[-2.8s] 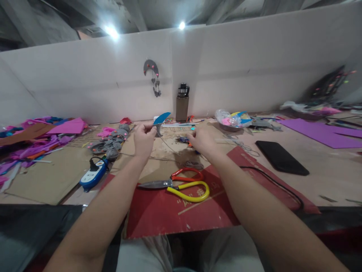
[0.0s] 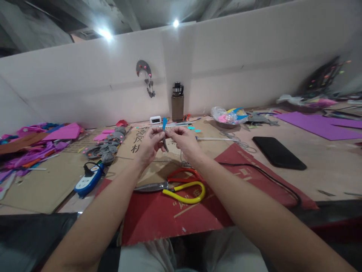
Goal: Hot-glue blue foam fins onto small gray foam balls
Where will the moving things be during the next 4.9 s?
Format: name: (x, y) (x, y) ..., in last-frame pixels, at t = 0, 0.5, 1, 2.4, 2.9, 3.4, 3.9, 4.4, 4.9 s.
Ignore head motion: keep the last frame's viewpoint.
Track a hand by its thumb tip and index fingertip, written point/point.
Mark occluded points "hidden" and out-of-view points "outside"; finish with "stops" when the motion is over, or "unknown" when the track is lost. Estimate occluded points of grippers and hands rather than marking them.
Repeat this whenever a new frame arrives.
blue and gray foam crescent: (165, 128) (158, 129) (162, 130) (163, 131) (161, 129) (161, 129) (143, 126) (137, 122) (143, 122)
blue hot glue gun: (195, 138) (195, 138) (195, 138) (195, 138) (195, 138) (195, 138) (195, 138) (188, 138) (181, 122)
gray twine: (182, 157) hidden hidden (185, 156) (182, 153) (182, 154) (152, 158) (158, 149) (155, 151)
right hand: (166, 130)/(171, 135) (166, 133)/(167, 136) (169, 132)/(171, 132) (171, 131)/(172, 134) (169, 130)/(169, 130) (167, 133)/(168, 134) (160, 156)/(158, 162) (184, 137)/(187, 140) (181, 135)/(181, 131)

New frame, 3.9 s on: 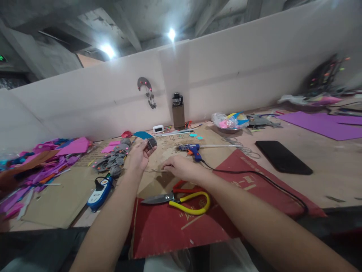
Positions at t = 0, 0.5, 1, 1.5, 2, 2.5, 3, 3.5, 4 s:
blue hot glue gun: (193, 150) (191, 148) (182, 134) (169, 140) (170, 140) (171, 139) stops
gray twine: (158, 169) (163, 159) (160, 162) (161, 166) (162, 167) (162, 165) stops
right hand: (165, 167)/(164, 173) (187, 145)/(191, 149) (184, 145)/(184, 140) (172, 149)/(171, 145) (171, 149)/(172, 145) (172, 149)/(172, 144) (173, 148)/(173, 145) (174, 146)/(174, 143) (173, 148)/(173, 146)

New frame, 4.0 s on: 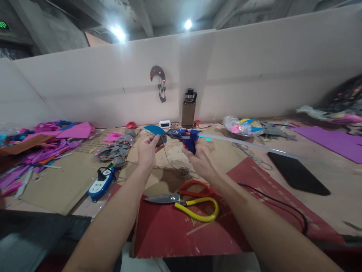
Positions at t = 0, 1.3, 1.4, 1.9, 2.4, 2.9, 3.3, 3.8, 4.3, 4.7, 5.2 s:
blue and gray foam crescent: (158, 131) (161, 132) (161, 131) (159, 130) (165, 132) (168, 134) (171, 136) (172, 136) (174, 138) stops
blue hot glue gun: (189, 138) (188, 137) (189, 137) (196, 133) (197, 149) (209, 150) stops
gray twine: (170, 162) (171, 162) (171, 162) (170, 160) (171, 162) (182, 161) (184, 162) stops
left hand: (160, 134)/(159, 137) (163, 135)/(163, 138) (163, 135)/(162, 137) (159, 134)/(159, 135) (164, 136)/(165, 135) (169, 137)/(169, 138) (171, 139)/(169, 140) (170, 140)/(169, 140) (171, 141)/(173, 140) stops
right hand: (184, 147)/(183, 145) (184, 148)/(183, 142) (184, 148)/(184, 143) (189, 144)/(191, 144) (196, 146)/(199, 146) (177, 141)/(177, 141) (182, 138)/(182, 141) (181, 140)/(183, 142) (183, 140)/(185, 142) (182, 144)/(185, 145) (184, 142)/(186, 143)

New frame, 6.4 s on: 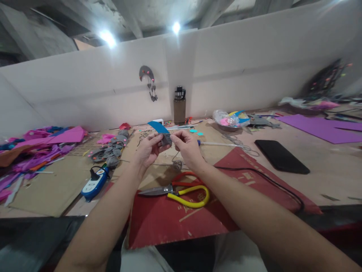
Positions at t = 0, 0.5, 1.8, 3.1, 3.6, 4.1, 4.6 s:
blue and gray foam crescent: (163, 131) (163, 131) (166, 129) (164, 138) (163, 137) (154, 133) (155, 135)
gray twine: (174, 156) (174, 157) (176, 156) (176, 162) (177, 162) (164, 152) (165, 156)
left hand: (164, 136)/(163, 135) (165, 135)/(162, 136) (166, 138)/(163, 134) (166, 140)/(166, 142) (165, 138)/(164, 139) (159, 135)/(157, 139) (158, 137)/(157, 139)
right hand: (171, 136)/(174, 140) (171, 136)/(175, 140) (173, 134)/(177, 138) (171, 139)/(172, 143) (171, 139)/(171, 143) (179, 136)/(185, 141) (177, 137)/(184, 135)

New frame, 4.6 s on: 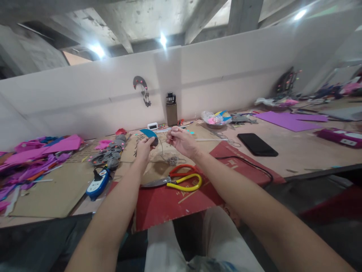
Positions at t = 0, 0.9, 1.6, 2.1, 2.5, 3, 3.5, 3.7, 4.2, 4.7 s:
blue and gray foam crescent: (152, 135) (151, 136) (153, 136) (154, 136) (155, 136) (154, 135) (160, 135) (162, 136) (167, 134) (166, 134)
gray twine: (162, 153) (162, 153) (164, 152) (164, 152) (164, 152) (164, 152) (167, 150) (170, 151) stops
left hand: (155, 137)/(154, 139) (155, 136)/(153, 139) (157, 137)/(155, 139) (157, 137)/(156, 139) (157, 137)/(156, 140) (157, 137)/(157, 139) (163, 138)/(163, 141) (166, 139)/(166, 141) (153, 138)/(153, 139) (164, 139)/(162, 139)
right hand: (171, 133)/(177, 132) (169, 132)/(172, 136) (171, 138)/(175, 135) (175, 132)/(179, 134) (175, 133)/(179, 134) (172, 134)/(176, 133) (165, 140)/(167, 138) (167, 141)/(168, 142) (170, 138)/(172, 140) (170, 138)/(172, 141)

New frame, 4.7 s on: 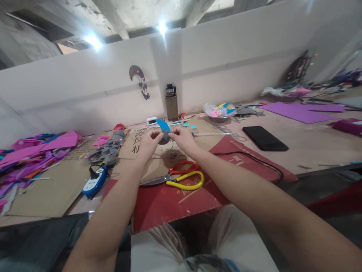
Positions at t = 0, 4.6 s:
blue and gray foam crescent: (165, 129) (159, 125)

